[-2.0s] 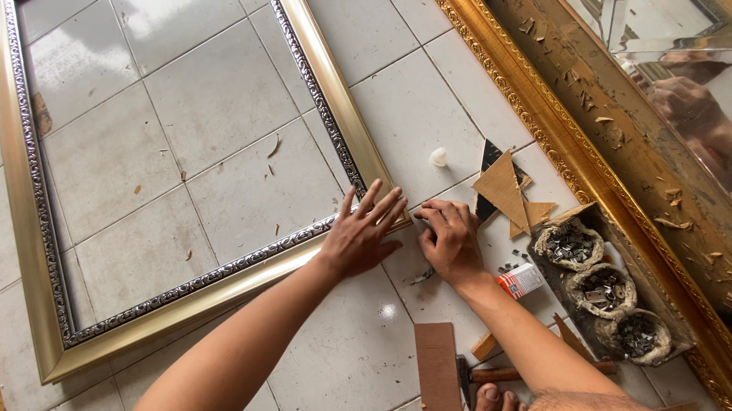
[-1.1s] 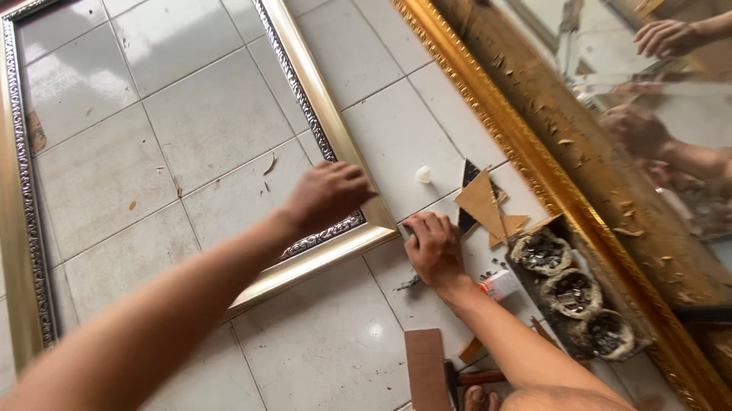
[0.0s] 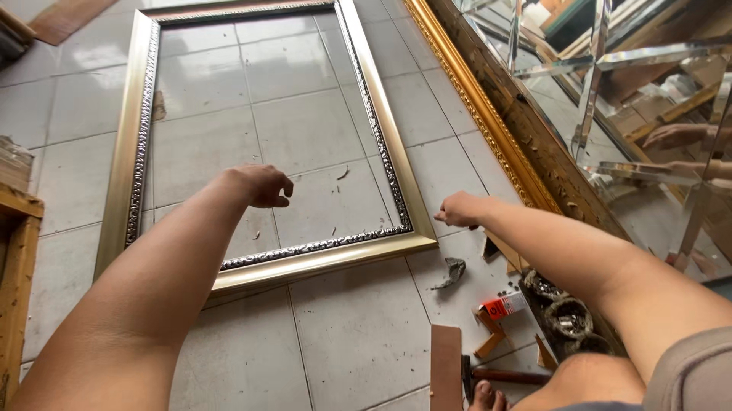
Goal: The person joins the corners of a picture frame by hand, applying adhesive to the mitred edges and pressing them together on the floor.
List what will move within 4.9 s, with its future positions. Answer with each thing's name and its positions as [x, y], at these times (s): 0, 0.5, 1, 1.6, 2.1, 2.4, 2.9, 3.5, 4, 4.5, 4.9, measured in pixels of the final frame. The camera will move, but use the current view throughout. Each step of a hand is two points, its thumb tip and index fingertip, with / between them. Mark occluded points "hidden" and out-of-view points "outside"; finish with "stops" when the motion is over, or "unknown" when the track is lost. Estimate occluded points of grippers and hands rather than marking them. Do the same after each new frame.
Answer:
gold picture frame with dark grey back: [261, 137] [261, 137] [261, 137] [261, 137] [258, 128] [258, 129] [259, 129] [265, 123] [270, 107] [322, 21] outside
small white glue bottle: [461, 208] [461, 208] [461, 208] [435, 172] [445, 174] [447, 172] [450, 170] [443, 135] [440, 56] outside outside
left hand: [286, 202]/[289, 197] [279, 188]/[273, 187] [384, 153]/[373, 165] [413, 175]/[373, 164] [410, 162]/[369, 160] [413, 161]/[375, 157] [414, 147]/[376, 151] [417, 117]/[378, 118] [428, 39]/[375, 54] outside outside
right hand: [437, 216]/[450, 224] [428, 188]/[436, 192] [460, 222]/[457, 199] [431, 174]/[434, 168] [444, 178]/[444, 170] [446, 175]/[447, 169] [448, 173]/[449, 167] [440, 137]/[444, 133] [434, 59]/[439, 59] outside outside

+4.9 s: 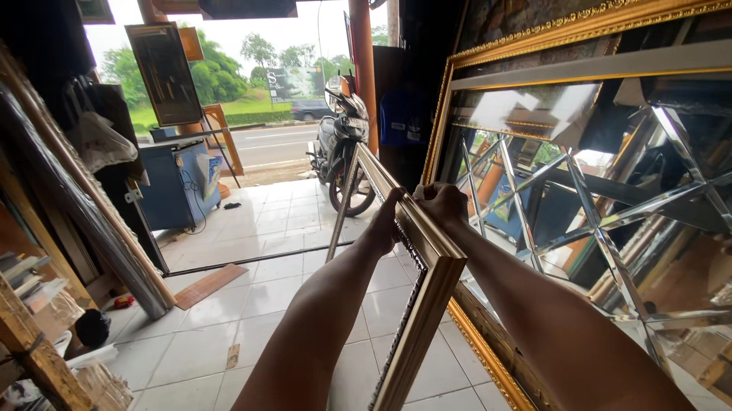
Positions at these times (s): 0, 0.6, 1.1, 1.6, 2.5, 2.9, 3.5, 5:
gold picture frame with dark grey back: [383, 280] [359, 280] [290, 338] [267, 395] [276, 409] outside outside outside
small white glue bottle: [382, 246] [298, 246] [218, 246] [155, 400] outside outside outside outside
left hand: [408, 191]/[405, 207] [342, 178]/[352, 198] [222, 245]/[215, 257] outside outside outside outside outside
right hand: [417, 203]/[422, 196] [353, 182]/[359, 176] [208, 254]/[223, 243] [147, 410]/[160, 393] outside outside outside outside

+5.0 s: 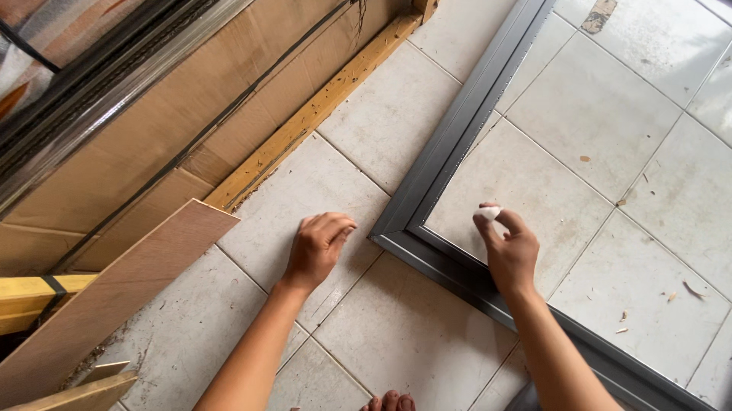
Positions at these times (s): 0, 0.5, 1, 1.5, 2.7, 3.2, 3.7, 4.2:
gold picture frame with dark grey back: [583, 160] [583, 160] [583, 160] [593, 180] [587, 194] [594, 197] [582, 199] [575, 205]
small white glue bottle: [487, 215] [483, 227] [483, 227] [487, 207] [484, 207] [484, 207] [447, 249] [442, 246]
left hand: [353, 229]/[357, 230] [362, 217]/[358, 239] [376, 232]/[372, 226] [411, 202]/[396, 180] [446, 200]/[416, 177] stops
right hand: [475, 215]/[482, 207] [472, 227]/[478, 222] [473, 228]/[478, 223] [479, 213]/[487, 200] [424, 287]/[433, 236] [465, 219]/[503, 189] [450, 256]/[444, 235] [445, 253]/[438, 238]

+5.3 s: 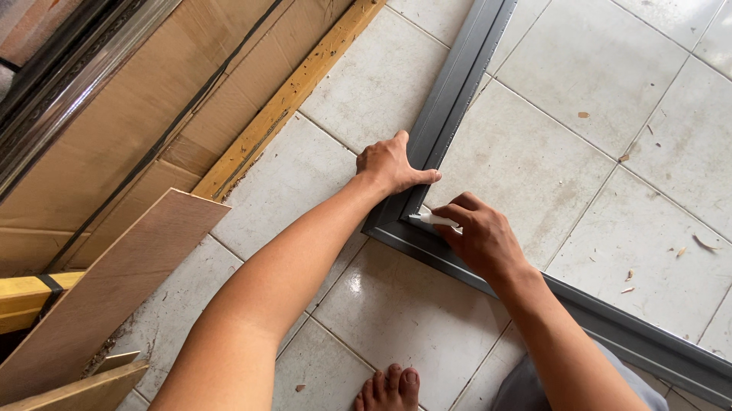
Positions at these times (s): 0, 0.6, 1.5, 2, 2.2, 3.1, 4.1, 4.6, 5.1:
gold picture frame with dark grey back: [566, 166] [567, 164] [570, 166] [602, 160] [641, 154] [617, 160] [599, 165] stops
small white glue bottle: [437, 219] [435, 222] [453, 213] [523, 187] stops
right hand: [439, 227]/[434, 215] [438, 227]/[433, 216] [447, 220]/[444, 207] [509, 192]/[536, 169] [530, 211]/[564, 186] [708, 400]/[722, 398] [405, 214]/[421, 208] stops

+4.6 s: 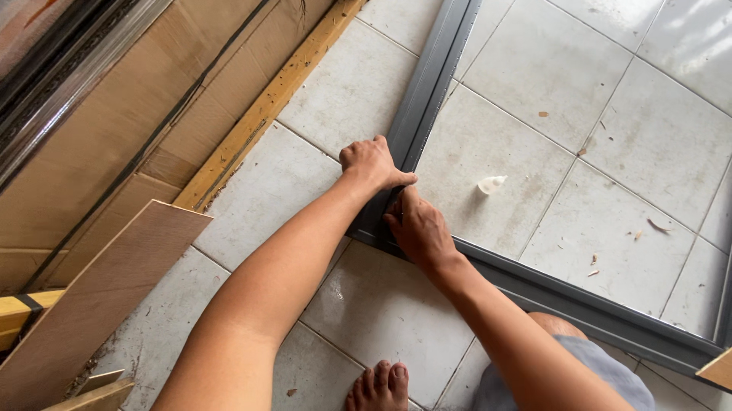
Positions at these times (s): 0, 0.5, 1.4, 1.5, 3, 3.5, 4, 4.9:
gold picture frame with dark grey back: [560, 160] [558, 159] [547, 161] [549, 160] [543, 171] stops
right hand: [386, 215]/[402, 207] [383, 214]/[398, 205] [397, 265]/[409, 218] stops

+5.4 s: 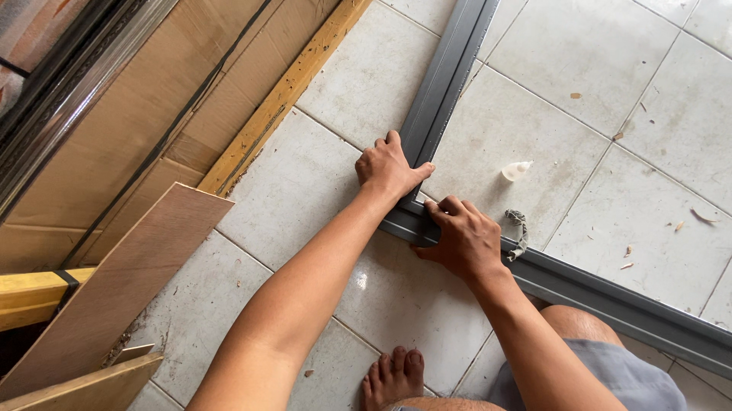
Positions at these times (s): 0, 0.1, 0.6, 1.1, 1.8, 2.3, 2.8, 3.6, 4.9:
gold picture frame with dark grey back: [572, 160] [572, 160] [568, 146] [568, 151] [568, 151] [567, 145] [566, 145] [567, 145] [560, 151]
left hand: [431, 166]/[395, 146] [431, 167]/[395, 148] [377, 182]/[369, 187] [444, 146]/[400, 133] [429, 168]/[393, 152] [400, 235]/[378, 179] [377, 236]/[375, 181] [395, 233]/[370, 192] [378, 237]/[361, 203]
right hand: [414, 253]/[427, 205] [415, 254]/[425, 205] [411, 239]/[429, 196] [414, 251]/[429, 196] [405, 250]/[426, 199] [419, 152]/[424, 172] [466, 172]/[476, 157] [420, 180]/[425, 175] [518, 193]/[563, 164]

